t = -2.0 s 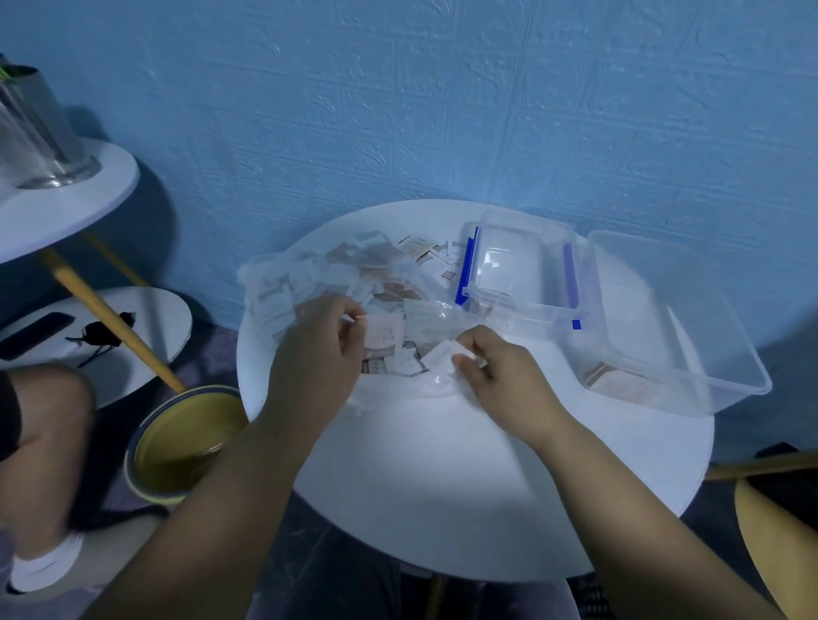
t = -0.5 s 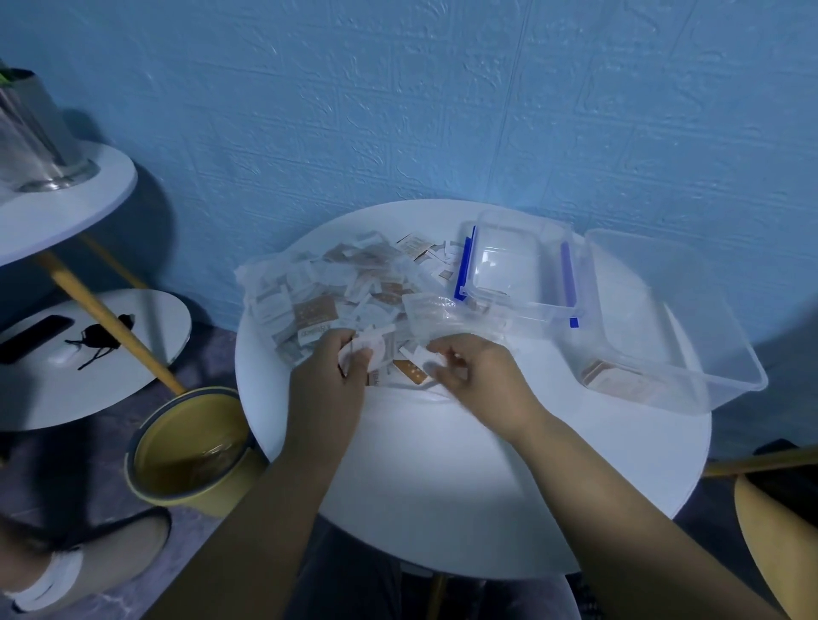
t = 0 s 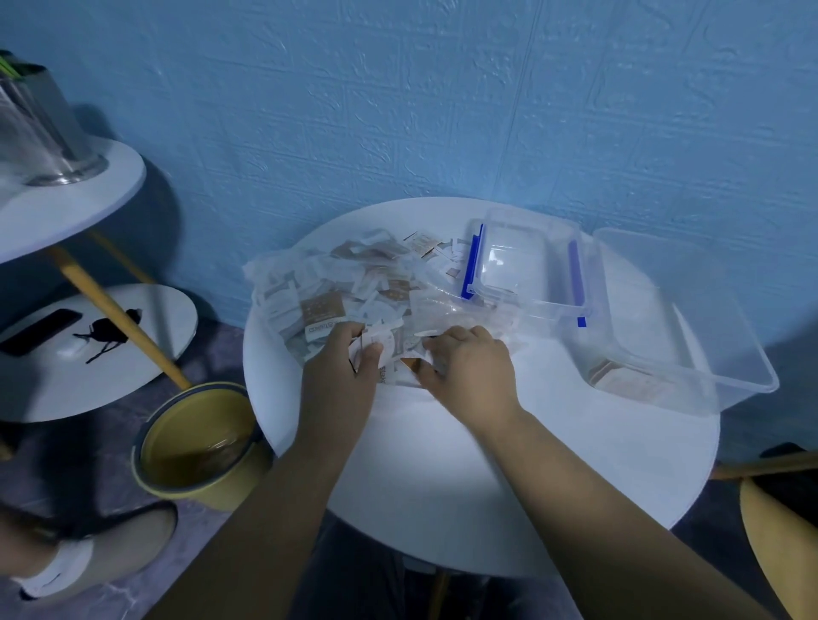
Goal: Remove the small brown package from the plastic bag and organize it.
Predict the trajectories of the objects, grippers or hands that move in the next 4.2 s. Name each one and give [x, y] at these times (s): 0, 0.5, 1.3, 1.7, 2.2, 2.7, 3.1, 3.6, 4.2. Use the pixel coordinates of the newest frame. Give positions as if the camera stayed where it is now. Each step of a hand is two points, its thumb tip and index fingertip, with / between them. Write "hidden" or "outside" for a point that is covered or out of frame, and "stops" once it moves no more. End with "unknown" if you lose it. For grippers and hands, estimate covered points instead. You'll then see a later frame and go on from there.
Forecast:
stack of small white packets: [390, 348] [440, 358] [517, 413] [515, 406] [522, 417] [519, 417] [546, 279] [494, 285] [496, 291]
left hand: [372, 334]/[364, 320] [419, 349]/[430, 339] [513, 417]/[540, 392] [504, 415]/[505, 377] [512, 423]/[507, 404] [514, 426]/[498, 431] [506, 301]/[497, 275] [505, 311]/[484, 264] [506, 308]/[481, 262]
right hand: [411, 360]/[424, 351] [464, 344]/[456, 341] [517, 415]/[521, 374] [523, 431]/[520, 378] [530, 427]/[524, 389] [529, 420]/[513, 395] [555, 282]/[553, 270] [506, 286]/[499, 281] [496, 279]/[492, 280]

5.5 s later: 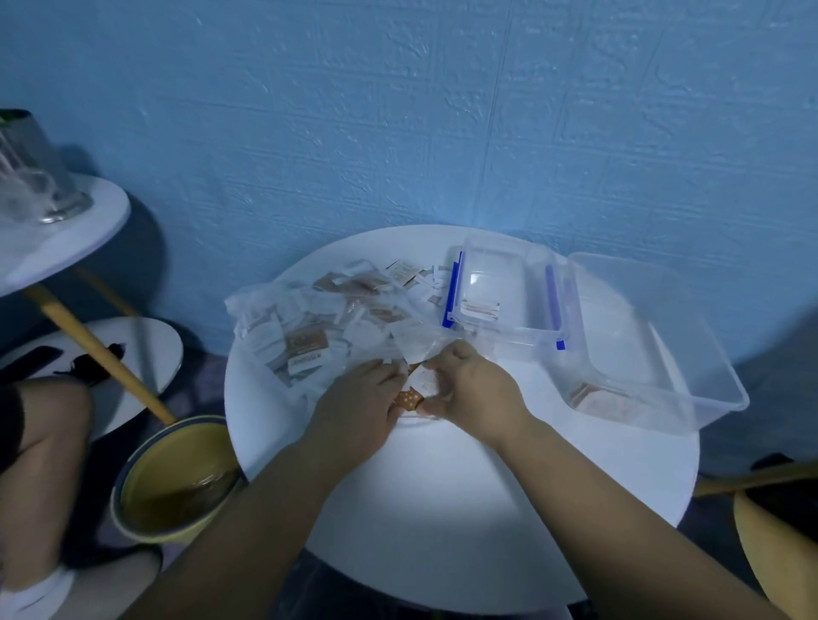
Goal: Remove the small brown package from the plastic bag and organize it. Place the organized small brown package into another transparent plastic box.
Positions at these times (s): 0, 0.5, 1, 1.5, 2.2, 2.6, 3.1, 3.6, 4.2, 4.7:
stack of small brown packets: [409, 399] [417, 393] [425, 387] [381, 368] [431, 363] [446, 417] [452, 460] [467, 468] [640, 325] [594, 369]
left hand: [394, 417]/[403, 394] [401, 419]/[395, 410] [366, 361]/[373, 376] [375, 361]/[374, 355] [391, 356]/[398, 348] [450, 425]/[455, 402] [470, 473]/[471, 438] [465, 479]/[466, 456] [607, 387]/[589, 346] [619, 386]/[601, 354]
right hand: [418, 402]/[420, 357] [442, 398]/[440, 396] [465, 377]/[461, 373] [444, 376]/[423, 366] [448, 364]/[446, 353] [460, 420]/[470, 384] [470, 438]/[456, 420] [467, 481]/[462, 458] [653, 332]/[653, 319] [605, 374]/[595, 365]

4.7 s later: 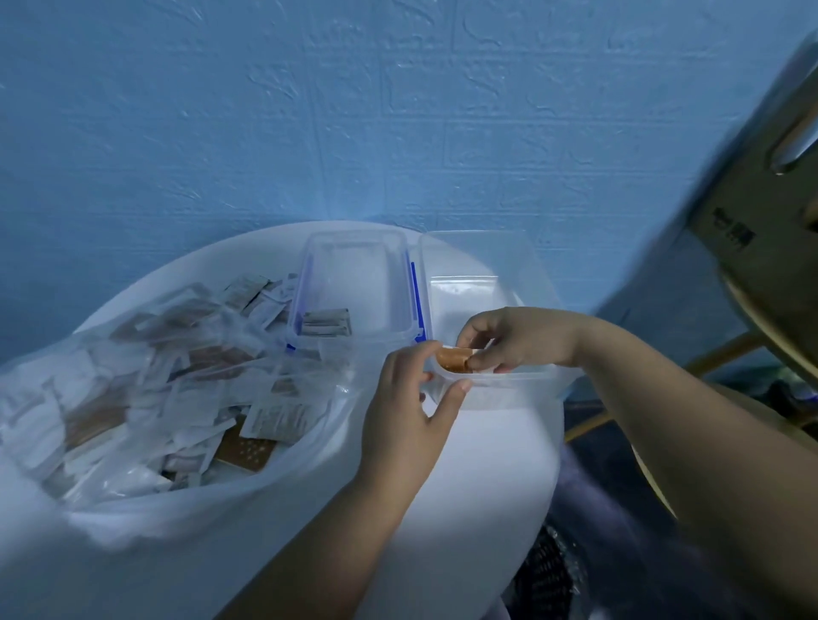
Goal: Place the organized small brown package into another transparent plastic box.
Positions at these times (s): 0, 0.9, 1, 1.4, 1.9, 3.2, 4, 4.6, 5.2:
clear plastic bag of packets: [173, 409] [173, 409] [173, 409] [173, 409] [173, 409] [173, 409] [173, 409] [139, 396] [140, 399]
stack of small brown packets: [456, 359] [471, 386] stops
stack of small brown packets: [245, 447] [245, 447] [245, 447] [245, 447] [258, 440] [257, 442] [231, 445] [192, 402] [201, 413]
left hand: [468, 383]/[448, 348] [431, 396]/[429, 355] [387, 403]/[392, 376] [197, 487]/[206, 456] [251, 484]/[253, 461] [201, 410]/[217, 409] [208, 433]/[201, 422] [175, 392]/[166, 379] [179, 407]/[177, 376]
right hand: [463, 364]/[454, 357] [443, 333]/[432, 327] [412, 319]/[397, 319] [267, 433]/[258, 408] [293, 408]/[279, 399] [272, 422]/[261, 388] [292, 413]/[267, 415] [268, 449]/[263, 395] [290, 438]/[286, 438]

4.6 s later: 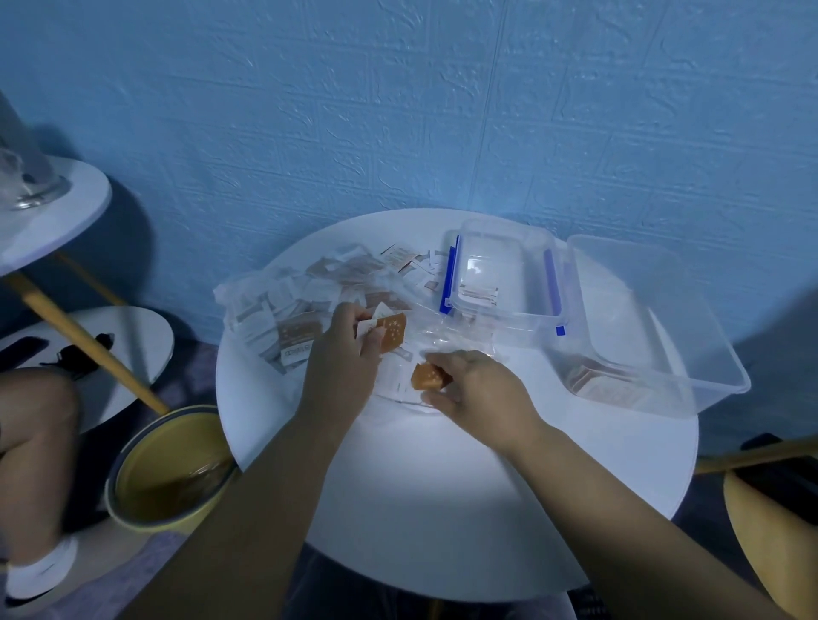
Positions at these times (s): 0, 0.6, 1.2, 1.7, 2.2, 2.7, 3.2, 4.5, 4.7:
clear plastic bag of packets: [320, 322] [323, 324] [322, 326] [335, 335] stops
stack of small brown packets: [385, 331] [391, 342] [386, 345] [490, 392] [509, 425] [505, 420] [587, 383] [617, 358] [614, 358]
left hand: [378, 319]/[368, 309] [381, 331]/[377, 308] [376, 335]/[372, 315] [457, 370]/[480, 370] [510, 429]/[534, 397] [494, 426]/[489, 391] [561, 390]/[550, 363] [617, 366]/[598, 345] [585, 357]/[599, 336]
right hand: [424, 387]/[423, 343] [445, 383]/[440, 382] [434, 364]/[433, 368] [516, 383]/[511, 386] [529, 397]/[518, 394] [508, 423]/[493, 400] [581, 401]/[578, 381] [607, 352]/[596, 350] [607, 331]/[600, 329]

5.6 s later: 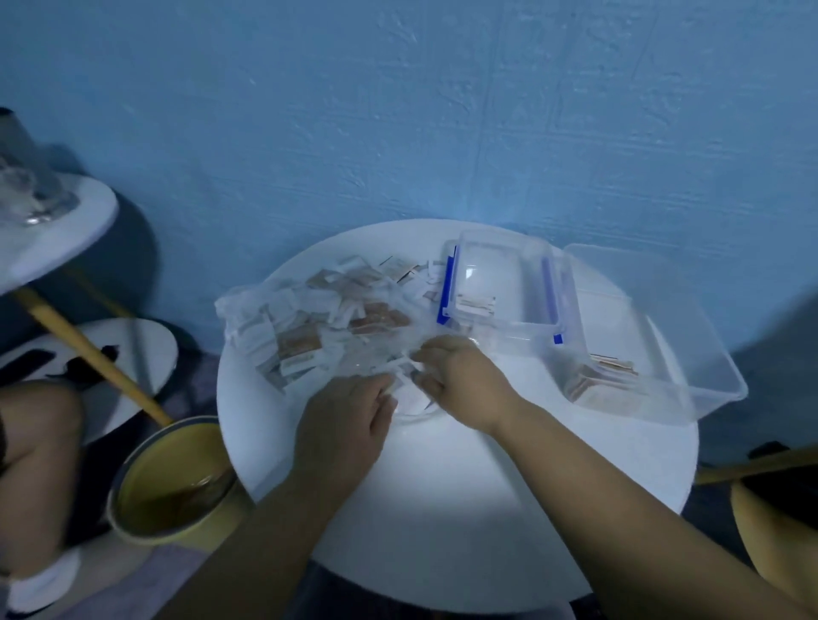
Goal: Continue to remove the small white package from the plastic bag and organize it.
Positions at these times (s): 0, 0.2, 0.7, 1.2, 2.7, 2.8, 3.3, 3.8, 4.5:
stack of small white packets: [406, 390] [404, 386] [351, 367] [384, 382] [475, 450] [477, 448] [485, 445] [505, 285] [474, 300]
left hand: [390, 404]/[385, 396] [394, 398]/[387, 385] [345, 363]/[339, 357] [350, 360]/[351, 370] [470, 457]/[459, 421] [469, 458]/[461, 425] [481, 455]/[472, 447] [493, 298]/[480, 279] [487, 328]/[458, 283]
right hand: [410, 374]/[411, 359] [418, 386]/[412, 358] [388, 409]/[402, 351] [392, 395]/[394, 365] [493, 460]/[489, 429] [493, 461]/[493, 424] [486, 457]/[484, 439] [508, 283]/[500, 276] [475, 292]/[476, 290]

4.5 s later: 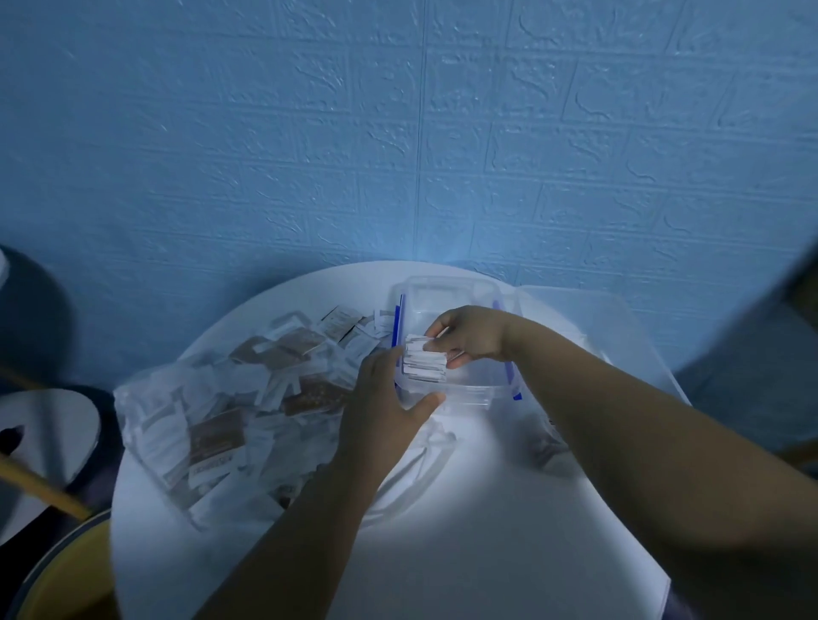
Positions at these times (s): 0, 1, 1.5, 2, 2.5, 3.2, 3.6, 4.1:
small brown packets with white backs: hidden hidden hidden [327, 438] [352, 449] [309, 456] [245, 377] [265, 399]
small brown packet: hidden hidden hidden hidden hidden hidden [299, 409] [330, 450]
left hand: [439, 393]/[404, 343] [306, 471]/[309, 472] [285, 491]/[288, 477] [299, 517]/[314, 456] [316, 474]/[318, 441] [312, 453]/[314, 452] [229, 391]/[220, 371] [253, 403]/[245, 384]
right hand: [425, 348]/[426, 345] [354, 431]/[346, 439] [342, 419]/[304, 406] [354, 451]/[331, 437] [352, 458]/[330, 429] [324, 440]/[338, 442] [336, 404]/[309, 374] [326, 467]/[315, 420]

